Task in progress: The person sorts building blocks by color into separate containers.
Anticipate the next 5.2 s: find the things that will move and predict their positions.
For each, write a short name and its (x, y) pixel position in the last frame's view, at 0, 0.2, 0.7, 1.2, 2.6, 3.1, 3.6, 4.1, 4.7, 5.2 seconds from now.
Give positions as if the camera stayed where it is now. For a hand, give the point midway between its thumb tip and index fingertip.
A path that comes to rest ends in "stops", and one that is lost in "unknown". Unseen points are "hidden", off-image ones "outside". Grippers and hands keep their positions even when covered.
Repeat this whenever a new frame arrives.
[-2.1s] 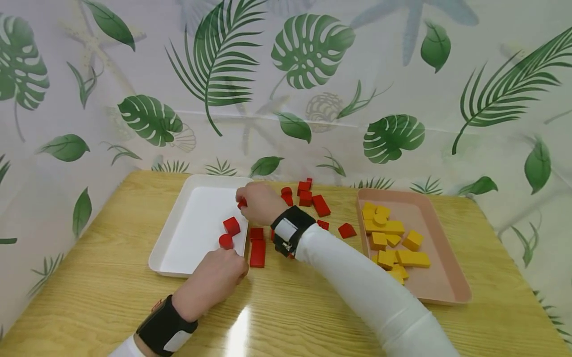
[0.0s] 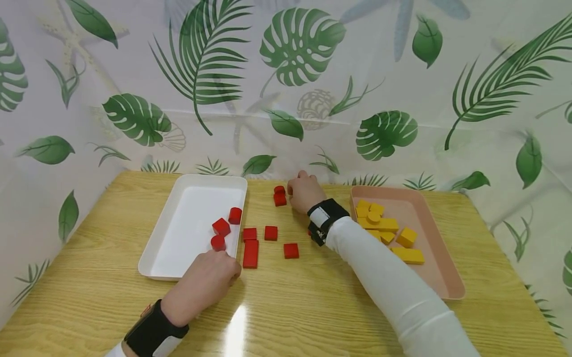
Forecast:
red cube block: hidden hidden (287, 186) (237, 187) (218, 211) stops
red cube block: (295, 186) (295, 186) (295, 186) (295, 186) (295, 186) (290, 184) (286, 183) (251, 194) (203, 209) (198, 238)
right hand: (300, 195) (300, 195) (294, 190) (245, 189) (254, 188) (284, 183) (296, 189) (285, 181) (217, 208) (212, 237)

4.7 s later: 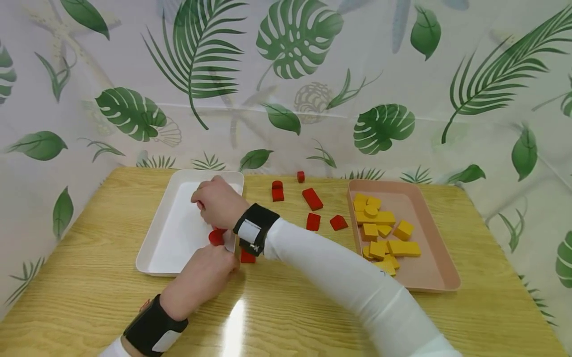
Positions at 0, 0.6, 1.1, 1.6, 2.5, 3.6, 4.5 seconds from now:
red cube block: (200, 205) (196, 234) (201, 234) stops
short red cylinder block: (277, 184) (277, 184) (277, 184) (282, 185) (288, 186) (197, 210) (218, 212)
right hand: (214, 204) (210, 232) (216, 222) (270, 186) (294, 187) (213, 210) (248, 187)

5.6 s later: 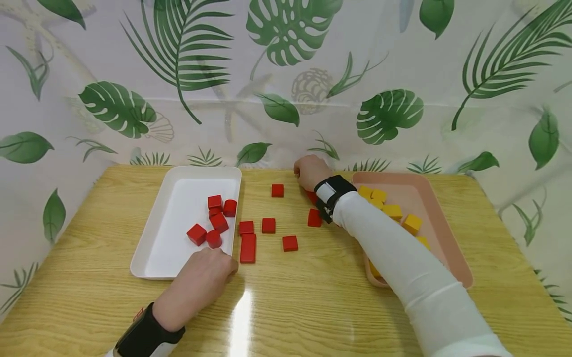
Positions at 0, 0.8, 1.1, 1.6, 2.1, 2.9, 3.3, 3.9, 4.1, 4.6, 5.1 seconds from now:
small red block: hidden (217, 190) (191, 213) (198, 220) (205, 227) stops
red square block: (277, 190) (277, 190) (277, 190) (277, 190) (277, 190) hidden hidden hidden hidden hidden (220, 198)
right hand: (305, 175) (230, 193) (209, 213) (209, 220) (230, 196) (278, 190) (283, 191) (250, 189) (239, 190) stops

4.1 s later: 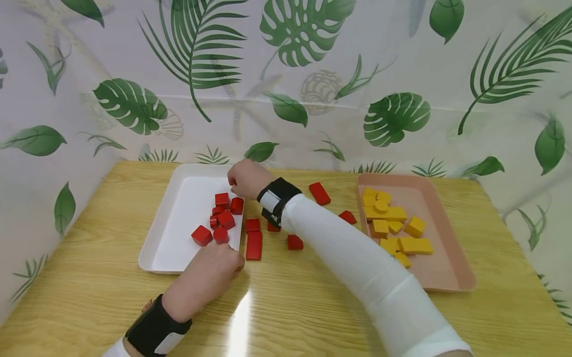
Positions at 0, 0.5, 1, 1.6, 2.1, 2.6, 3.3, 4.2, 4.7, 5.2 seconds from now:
red square block: hidden hidden (233, 194) (255, 194) stops
long red rectangular block: (319, 193) (319, 193) (319, 193) hidden hidden (305, 186) (225, 195) (207, 219) (219, 220) (219, 220)
white rectangular tray: (196, 217) (196, 217) (196, 217) (196, 217) (196, 217) (196, 217) (201, 217) (216, 221) stops
left hand: (248, 262) (248, 261) (249, 262) (244, 262) (244, 262) (246, 263) (255, 260) (264, 267) stops
right hand: (246, 188) (243, 192) (244, 188) (287, 177) (313, 187) (311, 189) (240, 197) (222, 214) (229, 204) (267, 211)

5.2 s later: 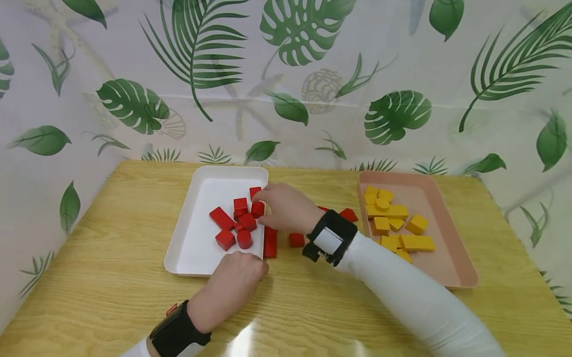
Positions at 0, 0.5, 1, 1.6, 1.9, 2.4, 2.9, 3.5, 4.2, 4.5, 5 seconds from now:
red square block: (280, 223) (281, 225) (281, 222) (252, 217) (222, 238) (216, 260) stops
red square block: (297, 240) (297, 240) (297, 240) hidden hidden hidden hidden hidden (297, 241) (298, 242) (272, 233)
right hand: (268, 210) (284, 227) (288, 223) (260, 218) (234, 240) (229, 255) (232, 254) (276, 228) (299, 242) (300, 243) (276, 232)

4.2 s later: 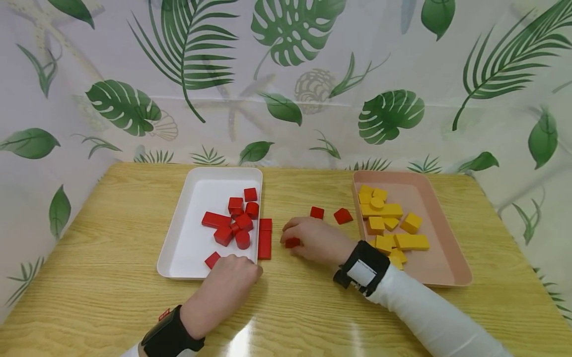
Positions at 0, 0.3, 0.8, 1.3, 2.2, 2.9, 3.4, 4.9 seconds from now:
red square block: (292, 242) (293, 243) (267, 234) (228, 251) hidden (236, 251) stops
red square block: (316, 213) (316, 213) (316, 213) (316, 213) (316, 213) (316, 213) (316, 213) (246, 233)
right hand: (294, 243) (295, 244) (271, 234) (240, 248) (244, 255) (279, 212) (316, 196) (256, 226)

